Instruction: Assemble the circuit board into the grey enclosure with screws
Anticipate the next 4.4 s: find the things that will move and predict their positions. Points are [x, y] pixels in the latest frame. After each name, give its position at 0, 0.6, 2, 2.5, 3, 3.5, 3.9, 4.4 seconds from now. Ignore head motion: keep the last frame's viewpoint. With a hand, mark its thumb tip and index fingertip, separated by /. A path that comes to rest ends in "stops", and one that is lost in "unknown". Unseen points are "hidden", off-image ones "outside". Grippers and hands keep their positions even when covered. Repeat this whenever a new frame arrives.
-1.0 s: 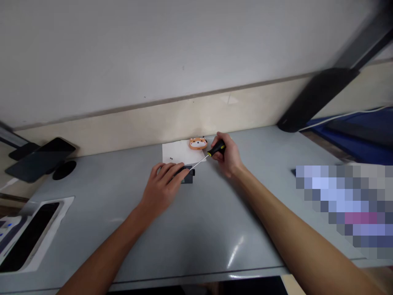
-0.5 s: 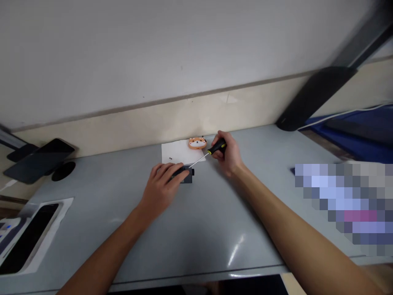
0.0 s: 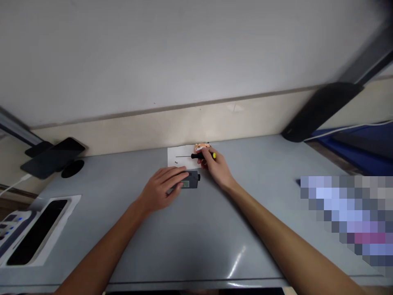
black and yellow screwdriver: [198, 156] [195, 159] [214, 148] [208, 157] [206, 159] [206, 159] [199, 156] [200, 157]
grey enclosure cover with red logo: [187, 177] [183, 177] [197, 184] [192, 181] stops
left hand: [179, 183]/[190, 174] [170, 179]/[171, 174] [186, 183]/[189, 179] [167, 165]/[179, 173] [170, 174]/[176, 171] [173, 181]/[180, 179] [175, 183]/[180, 181] [182, 184]/[180, 177]
right hand: [203, 147]/[198, 154] [199, 151]/[195, 158] [225, 136]/[216, 144] [214, 144]/[209, 153] [209, 146]/[206, 156] [210, 146]/[206, 155] [204, 147]/[199, 155] [204, 148]/[198, 155]

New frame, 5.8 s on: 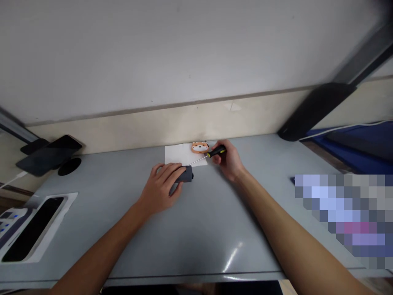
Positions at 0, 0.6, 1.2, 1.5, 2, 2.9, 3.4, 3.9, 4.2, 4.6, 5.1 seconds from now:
black and yellow screwdriver: [213, 152] [214, 152] [214, 151] [215, 151] [217, 151] [217, 150] [224, 146] [222, 169] [212, 170] [206, 174] [197, 180]
grey enclosure cover with red logo: [185, 175] [186, 174] [186, 174] [187, 174] [185, 174] [188, 176] [194, 178] [192, 176] [191, 178] [190, 178] [187, 179]
left hand: [179, 182]/[188, 169] [180, 180]/[188, 166] [179, 179]/[190, 167] [178, 178]/[188, 169] [177, 179]/[188, 168] [176, 181]/[176, 175] [182, 183]/[181, 176] [178, 172]/[179, 171] [178, 171]/[180, 170] [180, 175]/[182, 169] [179, 174]/[179, 163]
right hand: [217, 142]/[215, 149] [218, 141]/[215, 149] [218, 141]/[215, 149] [220, 140]/[217, 147] [222, 140]/[219, 147] [222, 138]/[221, 146] [232, 133]/[231, 142] [214, 154]/[220, 167] [202, 164]/[215, 173] [197, 167]/[209, 177] [192, 169]/[197, 182]

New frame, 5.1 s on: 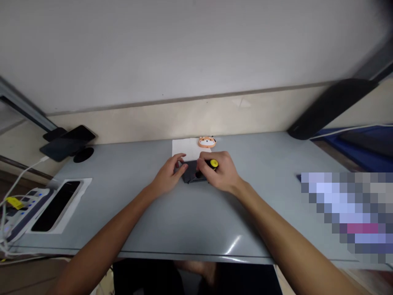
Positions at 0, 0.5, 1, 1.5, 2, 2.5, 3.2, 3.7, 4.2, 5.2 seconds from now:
black and yellow screwdriver: [204, 170] [219, 164] [216, 161] [221, 159] [209, 164] [208, 165] [208, 166] [217, 152] [217, 153] [216, 158]
grey enclosure cover with red logo: [193, 171] [197, 170] [198, 171] [197, 170] [197, 170] [197, 170] [197, 170] [197, 170] [197, 170] [181, 180]
left hand: [186, 166]/[186, 156] [188, 173]/[192, 162] [196, 183]/[197, 181] [176, 160]/[176, 160] [182, 157]/[182, 157] [176, 159]/[181, 154] [189, 173]/[195, 174] [189, 165]/[191, 167] [177, 155]/[179, 154] [182, 163]/[190, 165]
right hand: [200, 160]/[204, 172] [215, 152]/[218, 164] [215, 144]/[215, 158] [221, 141]/[219, 154] [206, 152]/[206, 163] [206, 152]/[207, 163] [206, 156]/[207, 167] [222, 141]/[217, 150] [222, 142]/[216, 150] [219, 147]/[216, 157]

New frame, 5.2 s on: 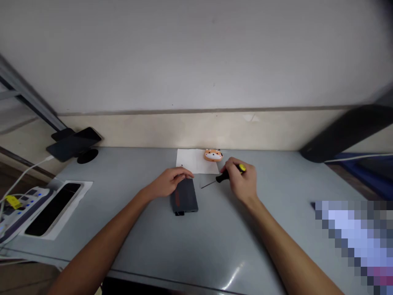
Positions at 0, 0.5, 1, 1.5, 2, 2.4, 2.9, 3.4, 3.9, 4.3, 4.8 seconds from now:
black and yellow screwdriver: [223, 176] [219, 179] [208, 174] [216, 190] [219, 168] [216, 167] [218, 167] [229, 162] [250, 170] [232, 186] [223, 183]
grey enclosure cover with red logo: [184, 195] [182, 195] [180, 201] [180, 202] [193, 200] [203, 198] [203, 198] [203, 198] [203, 195] [206, 197] [208, 200]
small black screw: hidden [195, 209] [195, 209] [195, 209] [196, 170] [189, 170] [189, 168] stops
left hand: [186, 176]/[194, 179] [187, 175]/[191, 180] [185, 193]/[188, 184] [183, 196]/[189, 185] unknown
right hand: [227, 165]/[223, 174] [223, 167]/[219, 176] [212, 165]/[208, 172] [216, 174]/[216, 187] [227, 159]/[220, 167] [225, 157]/[217, 166] [228, 157]/[218, 164] [240, 154]/[229, 160] [252, 158]/[249, 168] [228, 171]/[233, 183] [226, 168]/[222, 181]

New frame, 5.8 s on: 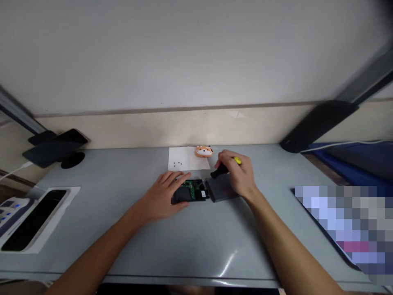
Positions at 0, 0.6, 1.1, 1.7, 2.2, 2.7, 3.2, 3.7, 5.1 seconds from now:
black and yellow screwdriver: [220, 171] [214, 178] [213, 176] [201, 181] [210, 174] [216, 170] [222, 164] [228, 162] [225, 164]
green circuit board: [195, 189] [195, 189] [195, 189] [195, 189] [195, 189] [195, 189] [195, 189] [195, 189] [203, 216]
left hand: [186, 202]/[191, 174] [193, 196]/[196, 180] [193, 197]/[197, 184] [173, 178]/[182, 174] [186, 193]/[187, 189] [179, 182]/[182, 183] [192, 163]/[193, 162] [193, 161]/[195, 159] [211, 232]/[214, 208]
right hand: [222, 156]/[219, 170] [213, 163]/[214, 176] [214, 162]/[215, 175] [197, 170]/[197, 183] [213, 160]/[209, 173] [220, 155]/[214, 167] [231, 152]/[223, 160] [236, 150]/[228, 158] [238, 153]/[229, 158]

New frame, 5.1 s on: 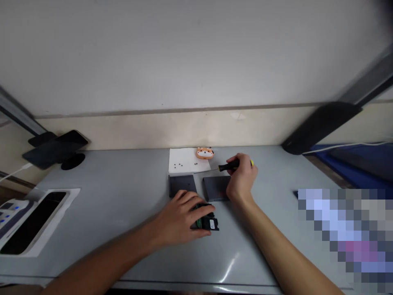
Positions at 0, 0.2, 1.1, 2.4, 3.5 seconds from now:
black and yellow screwdriver: [227, 166] [221, 166] [212, 158] [219, 158] [246, 154]
left hand: [213, 236]/[215, 211] [210, 233]/[211, 206] [172, 183]/[174, 188] stops
right hand: [240, 155]/[230, 160] [235, 156]/[226, 161] [224, 152]/[215, 156] [232, 153]/[222, 156] [263, 148]/[252, 151]

